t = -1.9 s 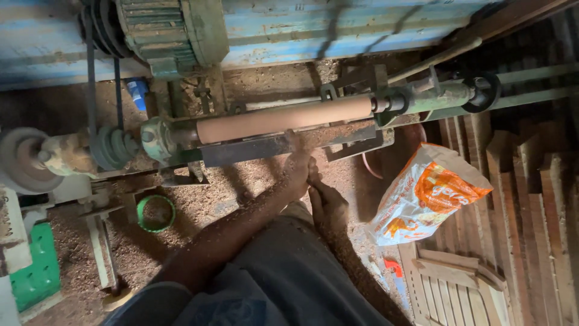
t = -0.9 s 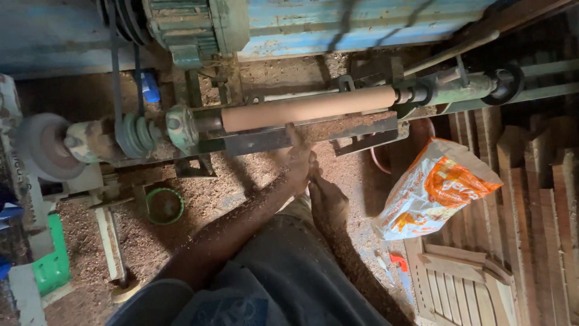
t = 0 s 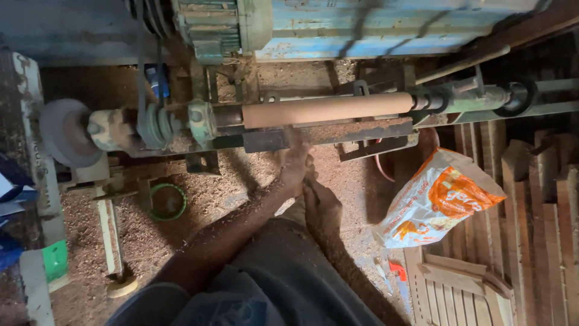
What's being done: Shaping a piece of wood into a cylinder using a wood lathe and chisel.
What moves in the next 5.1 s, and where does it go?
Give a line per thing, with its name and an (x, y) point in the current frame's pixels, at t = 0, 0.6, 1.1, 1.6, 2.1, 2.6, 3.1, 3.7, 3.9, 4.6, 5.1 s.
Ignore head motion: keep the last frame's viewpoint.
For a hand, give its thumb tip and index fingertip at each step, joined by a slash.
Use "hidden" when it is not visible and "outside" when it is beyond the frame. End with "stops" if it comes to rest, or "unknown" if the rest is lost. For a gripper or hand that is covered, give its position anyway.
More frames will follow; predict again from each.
wood-turning chisel: (303, 175) (288, 174) (279, 174) (278, 173) (274, 171) (269, 172) (272, 173) (416, 182) (405, 173) (401, 165) (398, 164)
left hand: (290, 161)/(293, 133) (271, 152)/(275, 129) (262, 161)/(281, 148) (268, 155)/(281, 147) (258, 154)/(267, 137) (254, 154)/(262, 140) (271, 149)/(272, 141) (352, 186)/(352, 177) (395, 154)/(392, 154) (395, 141)/(396, 150) (390, 141)/(393, 148)
right hand: (307, 186)/(307, 180) (292, 186)/(292, 182) (284, 185)/(280, 188) (283, 186)/(282, 186) (279, 185)/(279, 182) (274, 185)/(275, 177) (278, 183)/(279, 178) (420, 187)/(421, 175) (408, 183)/(410, 167) (412, 175)/(411, 161) (413, 174)/(411, 157)

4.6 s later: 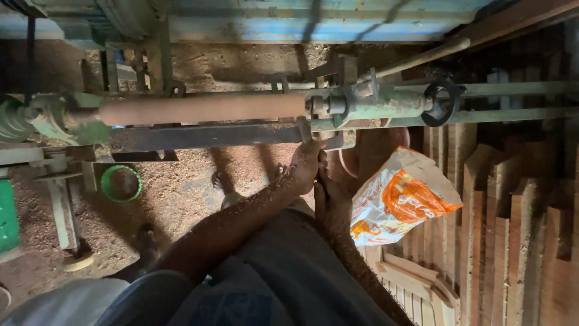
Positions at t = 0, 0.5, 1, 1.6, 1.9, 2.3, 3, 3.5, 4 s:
wood-turning chisel: (318, 169) (314, 168) (310, 170) (306, 168) (304, 169) (302, 168) (295, 169) stops
left hand: (321, 142)/(323, 152) (318, 142)/(323, 149) (315, 143)/(319, 148) (313, 141)/(317, 146) (312, 143)/(316, 147) (308, 139)/(313, 147) (300, 141)/(306, 148) (304, 145)/(308, 145) (300, 146)/(310, 143)
right hand: (318, 184)/(321, 168) (314, 184)/(316, 164) (310, 183)/(311, 163) (306, 184)/(310, 166) (304, 184)/(308, 165) (302, 183)/(305, 165) (294, 184)/(297, 167) (291, 185)/(294, 169) (288, 185)/(290, 168)

